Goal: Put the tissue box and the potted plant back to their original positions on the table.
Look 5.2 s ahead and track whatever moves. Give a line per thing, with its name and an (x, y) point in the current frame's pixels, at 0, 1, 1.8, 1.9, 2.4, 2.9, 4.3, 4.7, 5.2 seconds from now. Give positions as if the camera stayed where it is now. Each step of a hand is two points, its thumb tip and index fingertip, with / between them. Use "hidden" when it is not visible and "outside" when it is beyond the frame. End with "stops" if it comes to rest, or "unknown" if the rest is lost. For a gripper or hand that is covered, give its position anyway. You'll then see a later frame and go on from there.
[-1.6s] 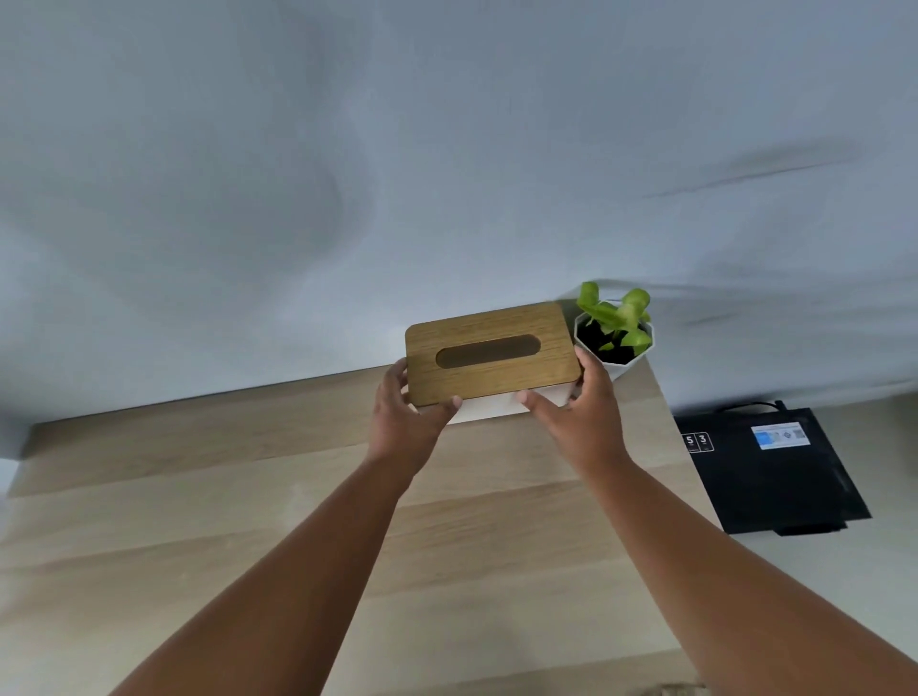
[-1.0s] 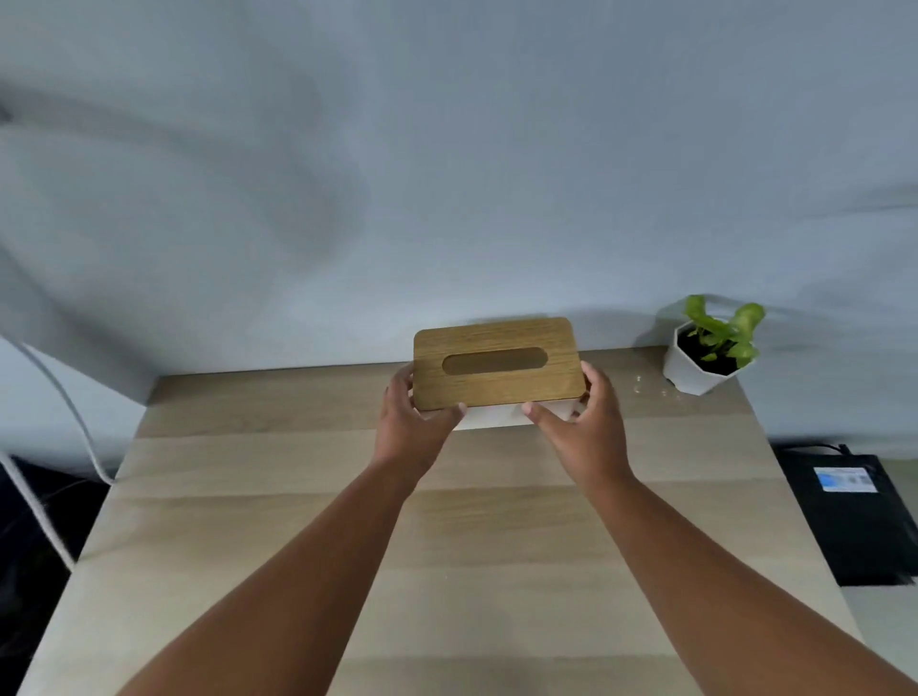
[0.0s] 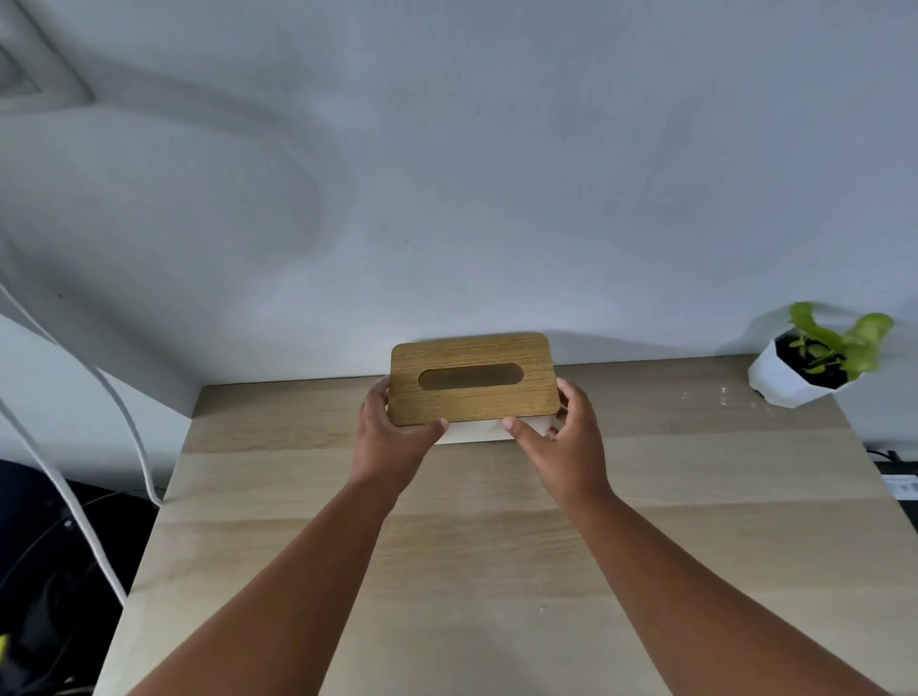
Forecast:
beige folded cloth: outside outside outside outside outside (782, 614) (748, 495) (716, 431) (712, 449)
left hand: (444, 422)/(393, 379) (447, 425)/(375, 383) (622, 605)/(549, 530) (651, 628)/(581, 547) (636, 623)/(562, 548) (611, 581)/(542, 514) (601, 577)/(536, 513) stops
right hand: (506, 419)/(554, 379) (522, 433)/(571, 385) (818, 664)/(835, 598) outside/(891, 647) outside (786, 637)/(804, 572) (750, 488)/(758, 453) (713, 417)/(736, 396) (704, 445)/(717, 411)

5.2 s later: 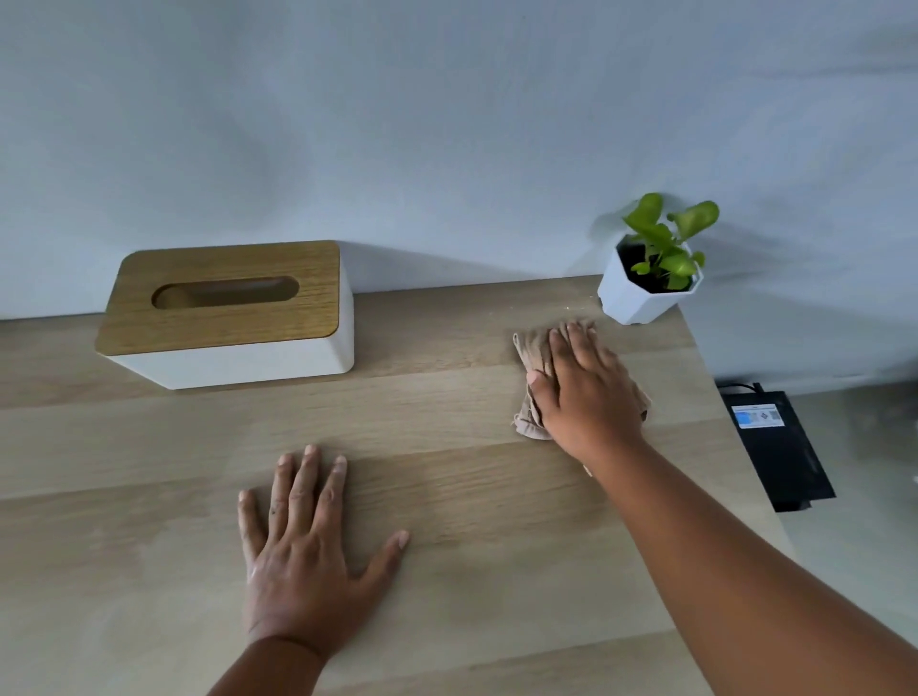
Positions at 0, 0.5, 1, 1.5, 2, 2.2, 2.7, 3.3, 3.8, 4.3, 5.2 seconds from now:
beige folded cloth: (574, 385) (512, 385) (472, 361) (512, 347) (503, 409) (518, 366) (466, 409) (456, 330) (475, 423) (577, 403) (580, 477)
left hand: (401, 535)/(337, 465) (396, 529)/(335, 464) (397, 531)/(335, 464) (403, 532)/(340, 463) (399, 533)/(336, 465) (400, 532)/(338, 464) (398, 533)/(336, 465) (398, 527)/(334, 459) (393, 529)/(332, 462) (387, 523)/(331, 461) (369, 529)/(330, 462)
right hand: (540, 374)/(560, 336) (484, 376)/(486, 341) (428, 354)/(443, 314) (470, 342)/(498, 309) (468, 423)/(475, 366) (467, 358)/(488, 322) (434, 410)/(438, 363) (414, 334)/(433, 301) (447, 440)/(455, 385) (538, 404)/(567, 366) (555, 500)/(582, 445)

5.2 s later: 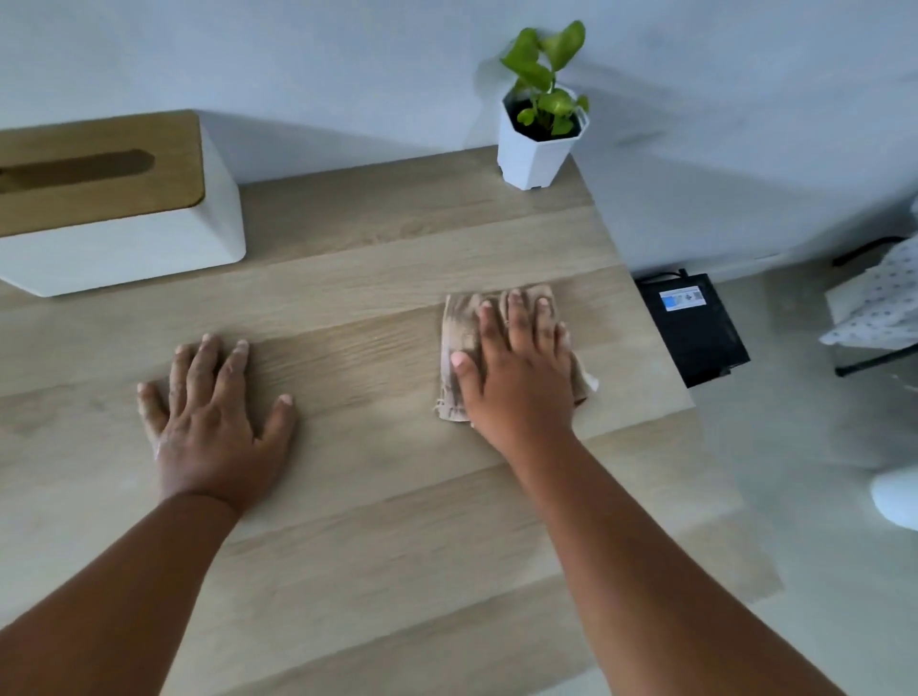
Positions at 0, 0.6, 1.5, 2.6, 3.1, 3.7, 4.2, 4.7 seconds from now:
green plant in white pot: (541, 119) (541, 119) (541, 119) (541, 119) (541, 119) (541, 123) (459, 134) (331, 162)
beige folded cloth: (509, 354) (601, 466) (649, 531) (666, 524) (666, 524) (666, 524) hidden hidden
left hand: (284, 399)/(239, 347) (299, 400)/(246, 353) (300, 398)/(246, 353) (298, 398)/(245, 350) (298, 402)/(248, 352) stops
right hand: (465, 352)/(491, 303) (592, 475)/(611, 412) (655, 562)/(670, 489) (478, 310)/(533, 254) (495, 176)/(597, 142) (499, 145)/(570, 118) (430, 169)/(493, 126) (306, 203)/(369, 150)

